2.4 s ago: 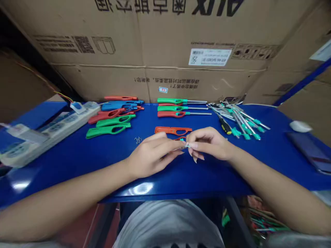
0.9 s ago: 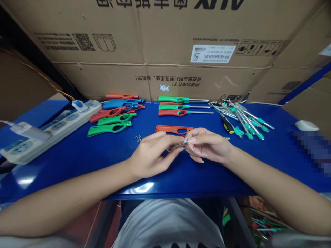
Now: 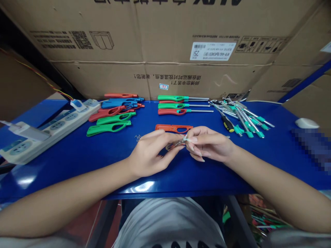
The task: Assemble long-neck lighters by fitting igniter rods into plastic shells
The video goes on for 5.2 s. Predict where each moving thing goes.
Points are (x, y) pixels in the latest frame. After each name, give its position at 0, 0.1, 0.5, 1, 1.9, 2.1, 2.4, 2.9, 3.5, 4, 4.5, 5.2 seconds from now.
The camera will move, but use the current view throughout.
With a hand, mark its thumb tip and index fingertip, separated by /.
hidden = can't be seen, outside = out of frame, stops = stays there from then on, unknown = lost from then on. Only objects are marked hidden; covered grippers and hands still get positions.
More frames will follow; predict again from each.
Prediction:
left hand: (181, 148)/(184, 141) (181, 147)/(183, 140) (180, 146)/(184, 140) (178, 144)/(183, 138) (180, 145)/(183, 138) (180, 146)/(183, 138) (179, 146)/(183, 138) (179, 147)/(183, 137) (180, 149)/(186, 141) (182, 148)/(184, 133) (182, 149)/(185, 142) (179, 147)/(182, 141)
right hand: (190, 140)/(192, 146) (192, 140)/(195, 147) (187, 137)/(187, 146) (188, 138)/(190, 145) (190, 137)/(191, 144) (188, 138)/(189, 145) (187, 139)/(187, 146) (188, 140)/(188, 148) (187, 143)/(186, 152) (191, 138)/(192, 136) (184, 150)/(191, 148) (187, 146)/(188, 144)

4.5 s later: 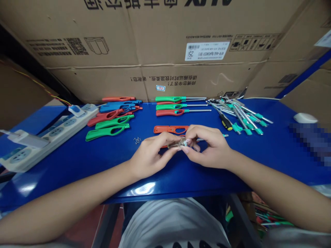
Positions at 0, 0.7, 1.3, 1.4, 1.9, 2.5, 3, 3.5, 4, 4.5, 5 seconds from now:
clear lighter fuel tank with white valve: (177, 144) (177, 142) (174, 144) (174, 145) (173, 140) (173, 141) (173, 141) (173, 141) (175, 143) (172, 141) (168, 142)
left hand: (180, 150)/(182, 143) (177, 148)/(179, 142) (177, 147)/(179, 143) (177, 148)/(180, 144) (176, 145)/(177, 139) (176, 146)/(178, 140) (175, 146)/(180, 140) (177, 147)/(179, 140) (181, 149)/(180, 142) (177, 145)/(178, 141) (172, 146)/(173, 143)
right hand: (182, 150)/(188, 148) (186, 147)/(186, 144) (184, 146)/(183, 145) (183, 147)/(184, 146) (183, 143)/(183, 138) (184, 143)/(186, 137) (183, 144)/(186, 137) (183, 143)/(185, 138) (182, 150)/(188, 142) (184, 144)/(186, 136) (184, 148)/(181, 145)

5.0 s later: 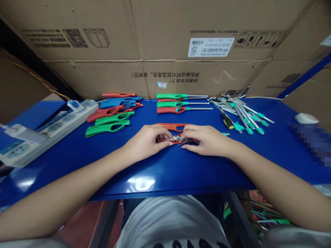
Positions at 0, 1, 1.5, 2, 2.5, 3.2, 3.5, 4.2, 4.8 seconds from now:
left hand: (173, 143)/(174, 140) (174, 137)/(176, 139) (175, 137)/(175, 133) (178, 139)/(180, 132) (178, 140)/(181, 132) (178, 139)/(178, 132) (178, 140)/(178, 133) (178, 142)/(177, 135) (179, 144)/(180, 137)
right hand: (185, 146)/(182, 143) (179, 137)/(180, 136) (180, 144)/(180, 132) (182, 138)/(185, 134) (182, 141)/(186, 134) (183, 139)/(185, 139) (184, 139)/(184, 140) (185, 141)/(187, 142) (188, 138)/(186, 137)

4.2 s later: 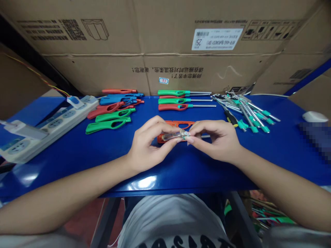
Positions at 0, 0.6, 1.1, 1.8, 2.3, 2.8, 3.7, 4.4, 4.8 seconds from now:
clear lighter fuel tank with white valve: (175, 136) (177, 137) (174, 135) (177, 136) (179, 142) (180, 144) (178, 141) (179, 142) (180, 145)
left hand: (181, 140)/(180, 133) (182, 142)/(183, 135) (181, 139)/(180, 132) (181, 141)/(185, 129) (181, 144)/(189, 140) (181, 148)/(191, 141) (182, 148)/(187, 139) (185, 149)/(181, 152) (184, 149)/(180, 153)
right hand: (188, 140)/(190, 140) (191, 136)/(190, 135) (189, 136)/(189, 138) (190, 139)/(190, 141) (191, 143)/(193, 146) (192, 146)/(197, 150) (188, 146)/(191, 149) (184, 152)/(186, 152) (185, 152)/(188, 153)

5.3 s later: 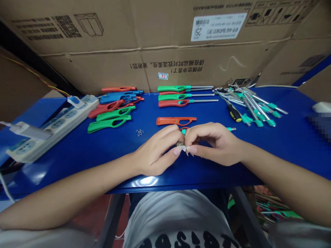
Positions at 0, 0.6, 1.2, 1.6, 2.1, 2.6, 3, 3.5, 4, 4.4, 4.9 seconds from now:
clear lighter fuel tank with white valve: (180, 145) (181, 146) (181, 147) (181, 148) (182, 148) (182, 147) (178, 142) (172, 130) stops
left hand: (184, 150)/(181, 153) (185, 152)/(181, 156) (186, 152)/(182, 157) (186, 152)/(184, 158) (186, 149)/(185, 158) (186, 146)/(184, 158) (181, 136)/(180, 152) (180, 128)/(176, 131) (175, 130)/(177, 130) (176, 130)/(176, 132) (178, 131)/(177, 131)
right hand: (187, 152)/(190, 153) (189, 153)/(192, 156) (188, 152)/(191, 156) (190, 154)/(194, 157) (189, 154)/(192, 156) (189, 153)/(192, 153) (188, 142)/(188, 150) (186, 121)/(190, 129) (184, 135)/(183, 135) (181, 131)/(186, 130) (182, 131)/(183, 132)

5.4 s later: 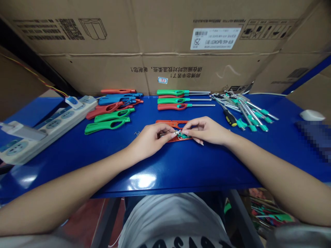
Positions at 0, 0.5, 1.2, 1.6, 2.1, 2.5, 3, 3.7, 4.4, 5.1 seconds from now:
right hand: (181, 134)/(182, 135) (180, 136)/(182, 137) (182, 135)/(183, 136) (182, 135)/(184, 136) (181, 137)/(183, 138) (182, 136)/(183, 137) (182, 133)/(184, 135) (178, 132)/(184, 135) (179, 126)/(184, 132) (189, 117)/(188, 118)

